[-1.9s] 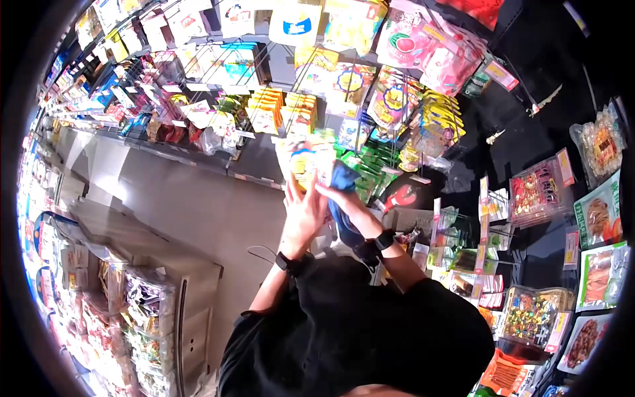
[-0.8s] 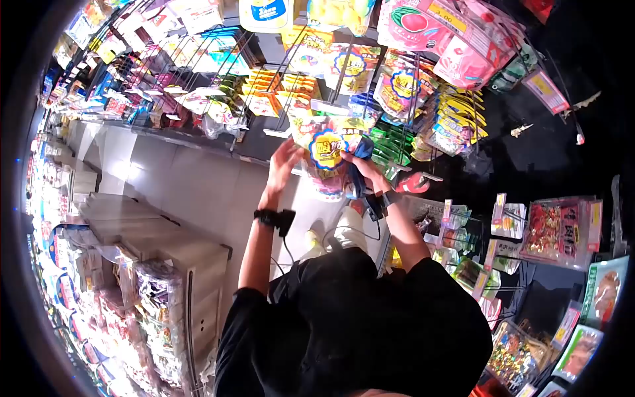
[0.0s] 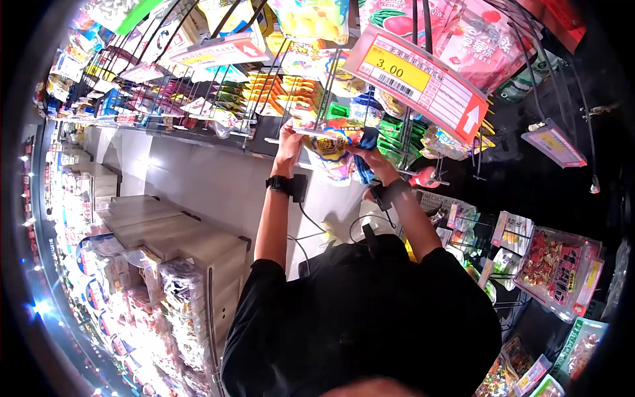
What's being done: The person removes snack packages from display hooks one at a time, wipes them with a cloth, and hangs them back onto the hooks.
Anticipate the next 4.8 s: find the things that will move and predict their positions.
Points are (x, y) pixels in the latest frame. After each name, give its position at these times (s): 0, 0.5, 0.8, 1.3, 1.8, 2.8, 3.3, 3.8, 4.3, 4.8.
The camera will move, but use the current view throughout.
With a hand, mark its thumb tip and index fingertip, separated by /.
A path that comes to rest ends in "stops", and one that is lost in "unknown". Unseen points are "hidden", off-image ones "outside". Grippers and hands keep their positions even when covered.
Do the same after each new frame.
blue cloth: (366, 151) (366, 147) (366, 149) (426, 139) (420, 123) (405, 221) (360, 228) (254, 260) (252, 231) (250, 250)
colorful snack pouch with yellow and blue badge: (329, 148) (331, 147) (331, 134) (333, 120) (334, 108) stops
colorful snack pouch with yellow and blue badge: hidden hidden hidden hidden hidden (366, 195) (307, 223) (265, 253) (252, 268) (258, 269)
left hand: (309, 126)/(309, 120) (306, 120)/(305, 122) (312, 106)/(309, 106) (309, 98)/(307, 97) (270, 181)/(274, 181) (348, 189)/(369, 194) (265, 222)/(297, 224) (225, 253)/(249, 239) (216, 282)/(231, 259) (224, 266)/(242, 251)
right hand: (347, 147)/(345, 140) (347, 145)/(348, 139) (352, 135)/(353, 129) (414, 126)/(421, 127) (413, 105)/(430, 112) (391, 222)/(395, 206) (346, 220)/(353, 219) (248, 271)/(251, 251) (248, 251)/(242, 231) (242, 262)/(242, 247)

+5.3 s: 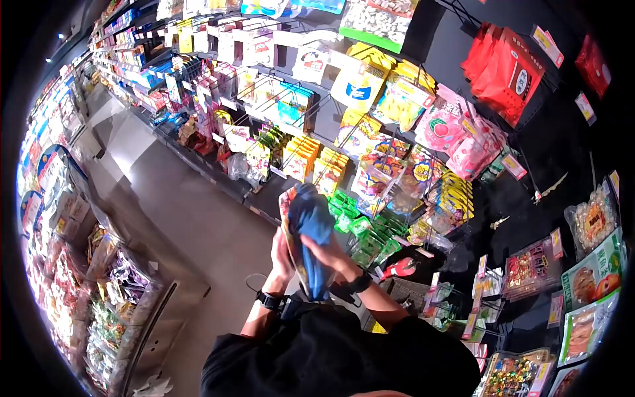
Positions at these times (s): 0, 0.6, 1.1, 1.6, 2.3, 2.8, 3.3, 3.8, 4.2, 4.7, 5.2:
blue cloth: (314, 230) (295, 257) (287, 252) (299, 260) (304, 254) (332, 279) (344, 239) (346, 235) (359, 233) (375, 262) (391, 241)
colorful snack pouch with yellow and blue badge: (295, 236) (276, 220) (266, 214) (263, 223) (275, 232) (313, 227) (315, 240) (333, 259) (337, 251) (365, 245) (376, 219)
left hand: (281, 230)/(294, 215) (270, 228)/(273, 208) (259, 234)/(280, 220) (258, 228)/(291, 218) (271, 237)/(290, 218) (280, 235)/(275, 219) (303, 242)/(318, 236) (320, 252)/(333, 246) (340, 250)/(342, 237) (373, 246)/(363, 232) (397, 231)/(399, 209)
right hand: (302, 241)/(305, 226) (287, 275)/(286, 253) (279, 263)/(286, 232) (291, 271)/(297, 239) (291, 282)/(295, 249) (334, 240)/(324, 240) (329, 265)/(330, 252) (335, 256)/(334, 245) (348, 252)/(345, 238) (376, 254)/(363, 251) (390, 225)/(377, 221)

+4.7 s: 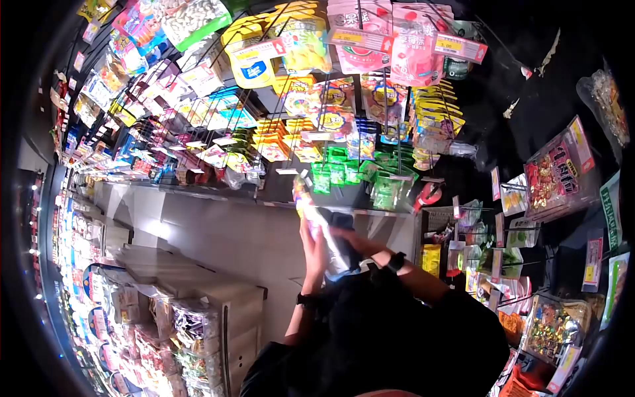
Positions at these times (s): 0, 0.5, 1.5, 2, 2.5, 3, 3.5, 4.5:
blue cloth: (342, 236) (365, 198) (362, 161) (365, 152) (416, 186) (445, 185) (429, 206) (425, 174)
colorful snack pouch with yellow and blue badge: (319, 226) (331, 187) (329, 161) (335, 148) (333, 124) stops
colorful snack pouch with yellow and blue badge: (385, 99) (385, 99) hidden hidden hidden (361, 99) (376, 99) (404, 164)
left hand: (321, 229)/(310, 215) (359, 190)/(346, 167) (353, 154)/(344, 133) (354, 145)/(349, 125) (375, 120)/(368, 110) (383, 110)/(369, 103) (386, 111)/(379, 113) (399, 201)/(407, 175)
right hand: (336, 230)/(327, 229) (353, 184)/(342, 183) (353, 143)/(346, 141) (360, 133)/(352, 130) (427, 169)/(416, 171) (461, 172)/(446, 172) (444, 194)/(432, 196) (427, 172)/(411, 159)

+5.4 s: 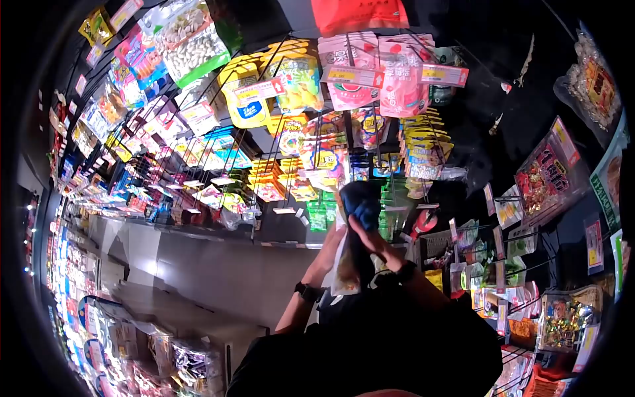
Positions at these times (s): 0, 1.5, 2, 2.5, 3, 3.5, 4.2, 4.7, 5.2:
blue cloth: (361, 208) (325, 240) (345, 223) (379, 212) (365, 216) (347, 215) (343, 221) (345, 206) (354, 205)
colorful snack pouch with yellow and blue badge: (346, 243) (299, 198) (321, 191) (346, 215) (334, 231) (322, 233) (333, 244) (331, 235) (322, 201)
left hand: (341, 226)/(348, 214) (292, 210)/(312, 199) (314, 213)/(309, 192) (306, 222)/(323, 212) (311, 235)/(335, 228) (300, 230)/(325, 223) (334, 227)/(344, 220) (323, 207)/(337, 201) (343, 185)/(321, 175)
right hand: (348, 222)/(347, 219) (316, 271)/(317, 242) (323, 234)/(327, 214) (370, 218)/(361, 216) (355, 246)/(356, 234) (336, 238)/(342, 222) (342, 247)/(344, 228) (344, 219)/(341, 219) (335, 179)/(325, 190)

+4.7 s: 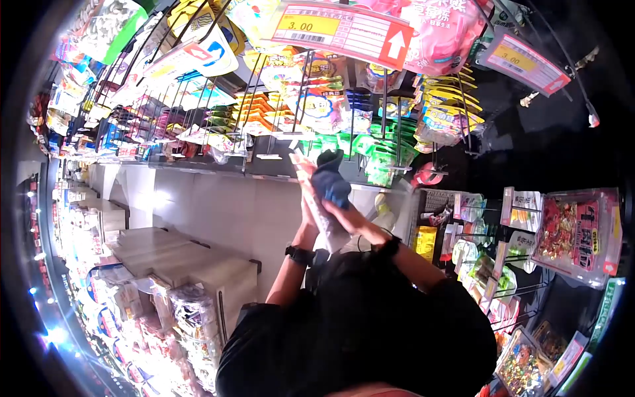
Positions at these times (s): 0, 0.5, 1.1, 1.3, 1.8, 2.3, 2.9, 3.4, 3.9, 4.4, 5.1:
blue cloth: (330, 184) (344, 174) hidden hidden hidden hidden hidden (362, 162) (409, 174) (428, 179) (427, 192)
colorful snack pouch with yellow and blue badge: (316, 201) (308, 158) (310, 147) (310, 145) (313, 153) (309, 150) (314, 144) (313, 106) stops
colorful snack pouch with yellow and blue badge: (382, 75) hidden hidden hidden hidden hidden hidden hidden hidden hidden (382, 131)
left hand: (303, 182)/(323, 171) (331, 153)/(302, 139) (333, 151)/(310, 139) (335, 149)/(312, 136) (335, 146)/(312, 129) (333, 149)/(311, 137) (333, 141)/(310, 124) (334, 105)/(310, 88) (376, 97)/(368, 89) (378, 83)/(371, 77) (378, 131)/(368, 124)
right hand: (326, 203)/(324, 197) (323, 139)/(311, 150) (326, 129)/(315, 136) (333, 129)/(322, 136) (323, 132)/(312, 138) (324, 132)/(315, 142) (325, 126)/(313, 134) (369, 131)/(356, 137) (428, 147)/(416, 145) (446, 155)/(432, 155) (446, 159)/(430, 162)

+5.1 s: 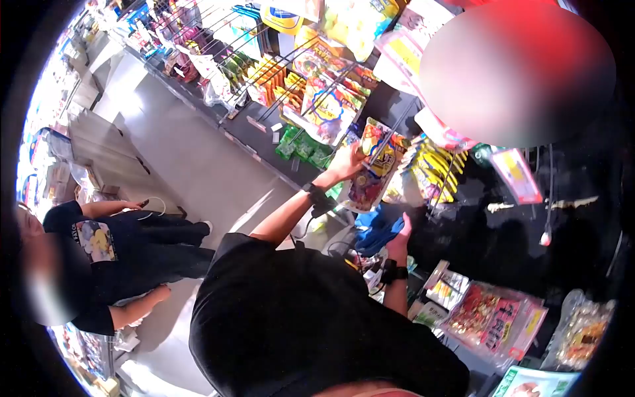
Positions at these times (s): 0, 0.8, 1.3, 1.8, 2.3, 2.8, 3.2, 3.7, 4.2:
blue cloth: (378, 229) (367, 225) (335, 199) (404, 224) (365, 229) (282, 238) (264, 233) (248, 215) (284, 204)
colorful snack pouch with yellow and blue badge: (374, 161) (339, 210) (294, 234) (361, 251) (343, 224) (267, 185) (247, 187) (222, 185) (224, 189)
left hand: (369, 159)/(364, 149) (314, 241)/(324, 217) (288, 231)/(298, 209) (359, 251)/(371, 232) (330, 230)/(343, 213) (259, 224)/(272, 203) (240, 232)/(251, 209) (220, 195)/(215, 167) (199, 210)/(222, 196)
right hand: (408, 212)/(393, 207) (348, 230)/(335, 207) (313, 218)/(315, 202) (393, 231)/(383, 216) (340, 244)/(345, 232) (265, 260)/(269, 242) (241, 255)/(257, 227) (220, 227)/(227, 203) (260, 199)/(268, 197)

